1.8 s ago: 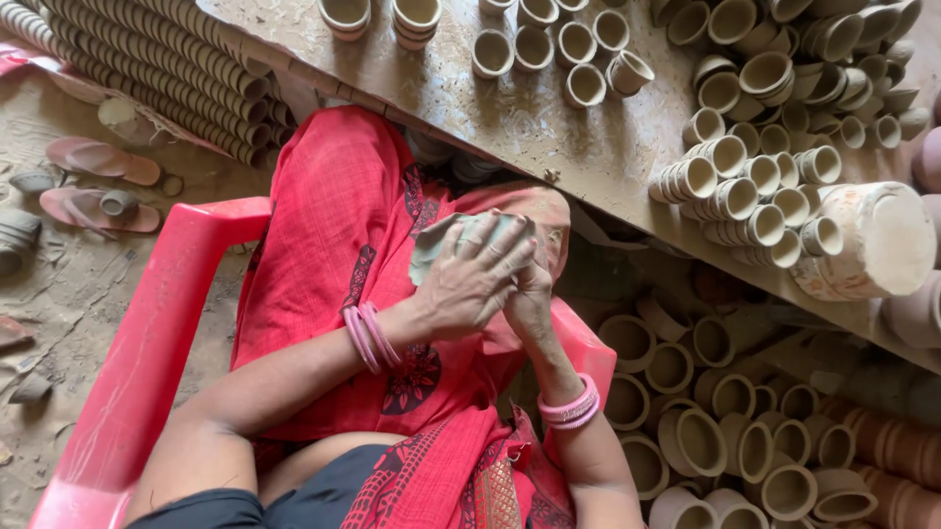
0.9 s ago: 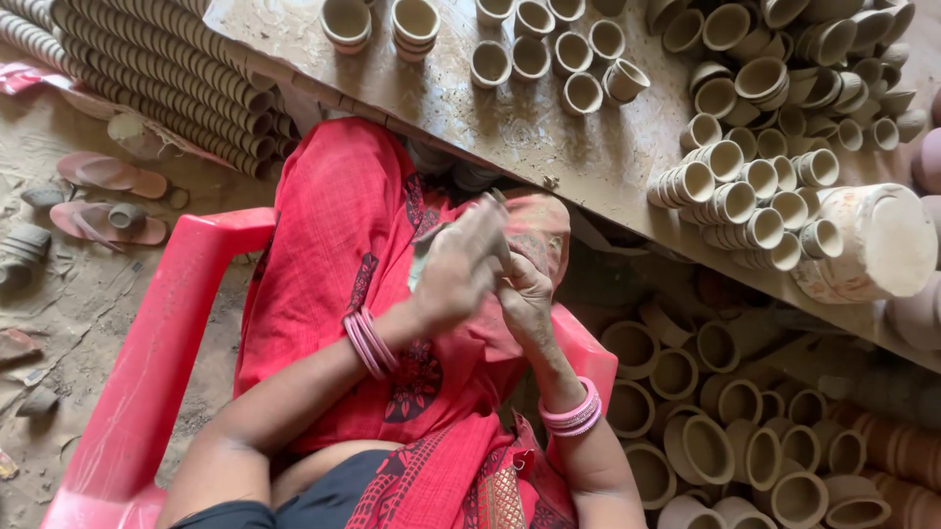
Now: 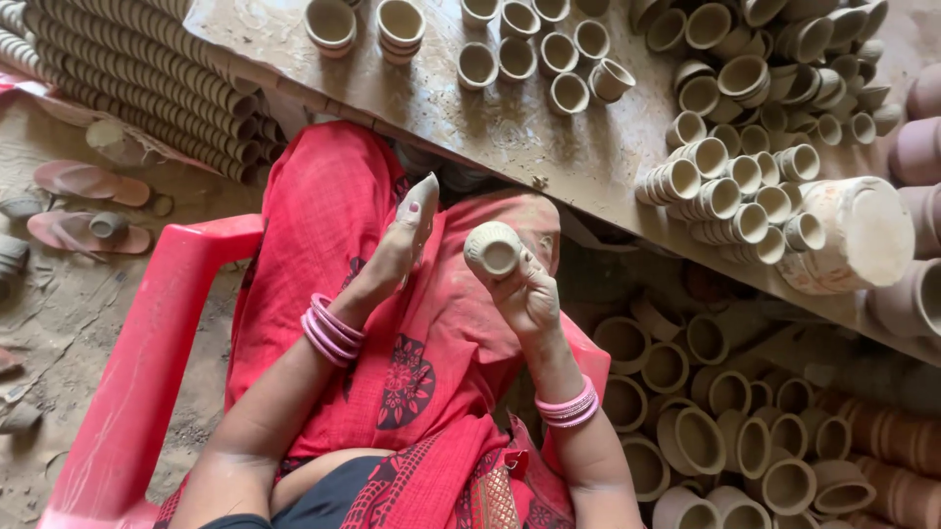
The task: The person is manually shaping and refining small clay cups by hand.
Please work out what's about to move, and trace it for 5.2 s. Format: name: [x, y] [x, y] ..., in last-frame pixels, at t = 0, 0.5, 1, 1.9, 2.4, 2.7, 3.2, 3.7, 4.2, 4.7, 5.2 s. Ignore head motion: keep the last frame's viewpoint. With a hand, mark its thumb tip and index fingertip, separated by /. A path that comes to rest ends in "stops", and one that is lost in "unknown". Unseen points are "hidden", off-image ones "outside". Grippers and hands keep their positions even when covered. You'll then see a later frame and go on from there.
small clay cup: [493, 250] [521, 240] [544, 203] [537, 151] [538, 155] [537, 159] [517, 164] [522, 153] [524, 152] [502, 151] [518, 152]
flat grey clay-coated smoothing pad: [421, 203] [453, 165] [424, 143] [451, 95] [443, 102] [447, 99] [444, 109] [492, 145] [478, 163] [466, 134] [470, 145]
left hand: [415, 201]/[431, 178] [447, 171]/[461, 145] [422, 127]/[428, 117] [489, 124]/[501, 96] [483, 130]/[496, 100] [473, 114]/[483, 82] [450, 114]/[451, 85] [502, 153]/[506, 129] [513, 182]/[512, 151] [477, 129]/[482, 119] [508, 162]/[507, 125]
right hand: [528, 253]/[509, 228] [555, 247]/[549, 228] [575, 206]/[559, 193] [559, 153]/[542, 151] [560, 156]/[540, 149] [553, 165]/[546, 160] [550, 160]/[523, 151] [545, 154]/[527, 141] [527, 163]/[522, 152] [517, 164]/[510, 150] [515, 166]/[512, 153]

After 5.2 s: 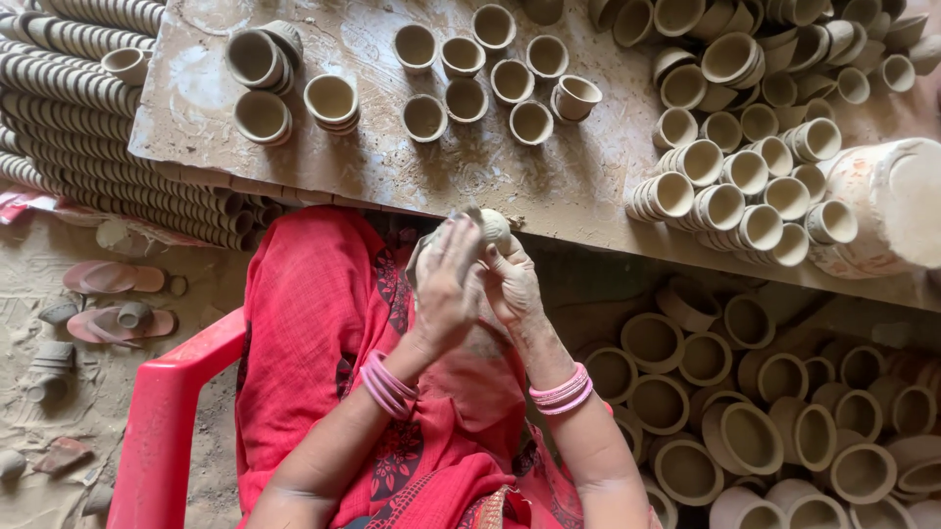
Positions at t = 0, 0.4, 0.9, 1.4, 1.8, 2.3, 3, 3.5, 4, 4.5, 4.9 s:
small clay cup: [491, 229] [492, 232] [485, 232] [470, 240] [481, 228] [456, 244] [452, 253] [449, 259] [458, 257] [452, 256] [447, 255]
flat grey clay-coated smoothing pad: [429, 256] [435, 265] [448, 231] [415, 226] [429, 250] [415, 251] [421, 248] [411, 230] [441, 224] [415, 256] [425, 248]
left hand: [473, 264]/[466, 222] [482, 273]/[473, 233] [473, 254]/[462, 212] [403, 215]/[413, 187] [456, 250]/[449, 207] [456, 249]/[461, 212] [459, 241]/[464, 204] [400, 224]/[414, 202] [433, 233]/[451, 200] [449, 247]/[445, 207] [413, 231]/[439, 212]
right hand: [490, 247]/[486, 229] [494, 243]/[490, 229] [488, 246]/[482, 234] [483, 252]/[471, 227] [484, 255]/[480, 237] [464, 271]/[453, 253] [458, 280]/[456, 259] [458, 285]/[449, 266] [462, 273]/[451, 260] stops

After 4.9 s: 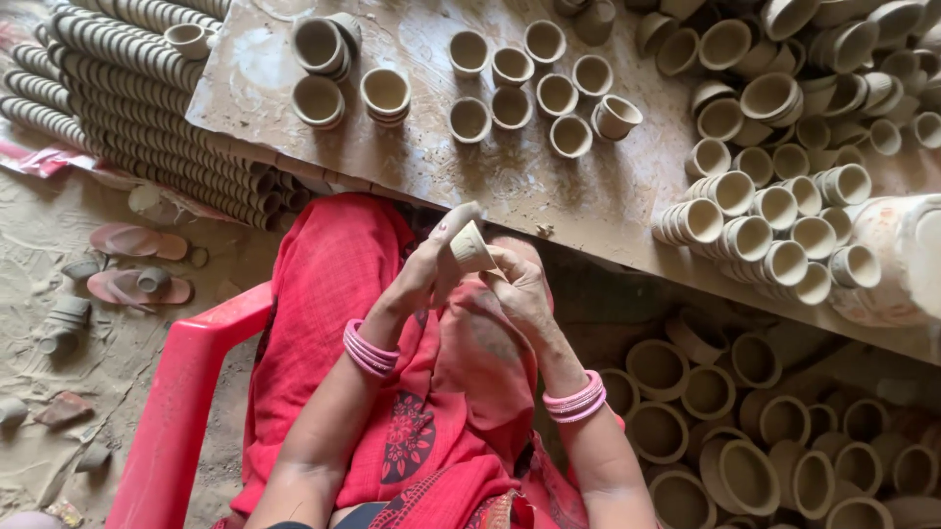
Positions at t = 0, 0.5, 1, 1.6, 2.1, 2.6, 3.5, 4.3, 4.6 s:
small clay cup: [472, 248] [479, 245] [487, 241] [496, 233] [487, 231] [459, 245] [526, 229] [576, 297] [600, 334]
flat grey clay-coated smoothing pad: [451, 238] [442, 241] [443, 228] [455, 223] [449, 215] [461, 206] [380, 220] [377, 243] [389, 268]
left hand: [443, 220]/[468, 205] [483, 243]/[487, 207] [428, 210]/[455, 192] [442, 216]/[464, 193] [450, 214]/[450, 182] [425, 206]/[465, 197] [361, 202]/[393, 191] [342, 214]/[385, 207] [360, 241]/[398, 231]
right hand: [480, 269]/[470, 253] [486, 270]/[476, 261] [515, 244]/[493, 230] [528, 230]/[503, 220] [517, 237]/[504, 224] [456, 266]/[490, 218] [506, 246]/[556, 210] [612, 330]/[587, 269] [648, 334]/[596, 307]

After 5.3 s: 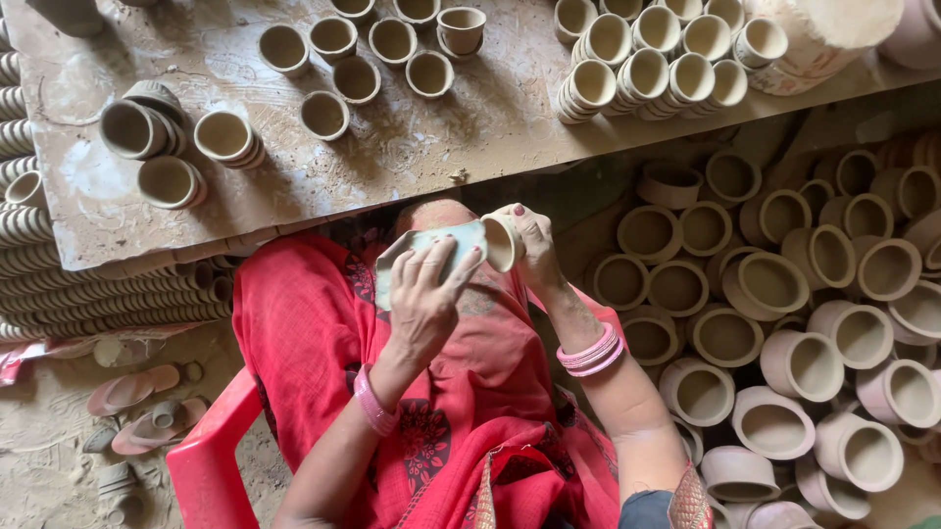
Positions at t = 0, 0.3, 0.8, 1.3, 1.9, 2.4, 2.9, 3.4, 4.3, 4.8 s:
small clay cup: [503, 241] [497, 247] [507, 243] [516, 230] [585, 178] [703, 86] [538, 175] [494, 200] [444, 232] [521, 187]
flat grey clay-coated smoothing pad: [426, 259] [441, 279] [443, 273] [322, 271] [318, 280] [313, 273] [314, 281] [322, 286] [372, 259] [278, 287]
left hand: [449, 274]/[472, 246] [475, 284]/[499, 258] [451, 299]/[474, 247] [312, 276]/[312, 237] [307, 281]/[313, 246] [304, 273]/[311, 244] [300, 282]/[306, 247] [284, 273]/[309, 246] [343, 258]/[367, 224] [224, 292]/[256, 255]
right hand: [524, 206]/[489, 224] [512, 218]/[486, 231] [526, 215]/[494, 233] [537, 208]/[504, 219] [606, 163]/[599, 155] [724, 88]/[726, 79] [559, 161]/[527, 150] [521, 184]/[507, 179] [416, 281]/[413, 262] [559, 173]/[521, 172]

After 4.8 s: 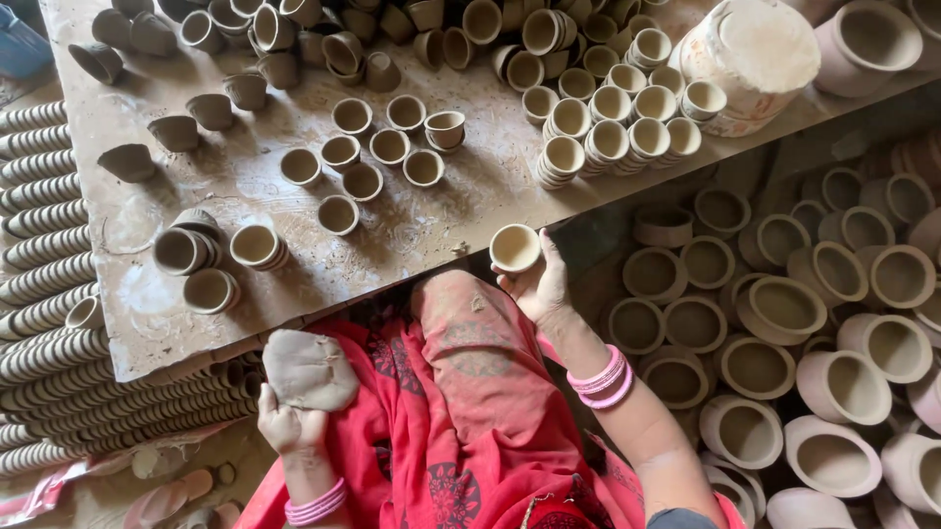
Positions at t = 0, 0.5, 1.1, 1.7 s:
small clay cup: [515, 248] [615, 202] [636, 117] [650, 116]
left hand: [263, 381]/[289, 344] [269, 375]/[290, 343] [268, 366]/[290, 335] [272, 363]/[292, 332]
right hand: [546, 231]/[514, 235] [639, 191]/[624, 190] [651, 117]/[651, 111] [648, 111]/[646, 100]

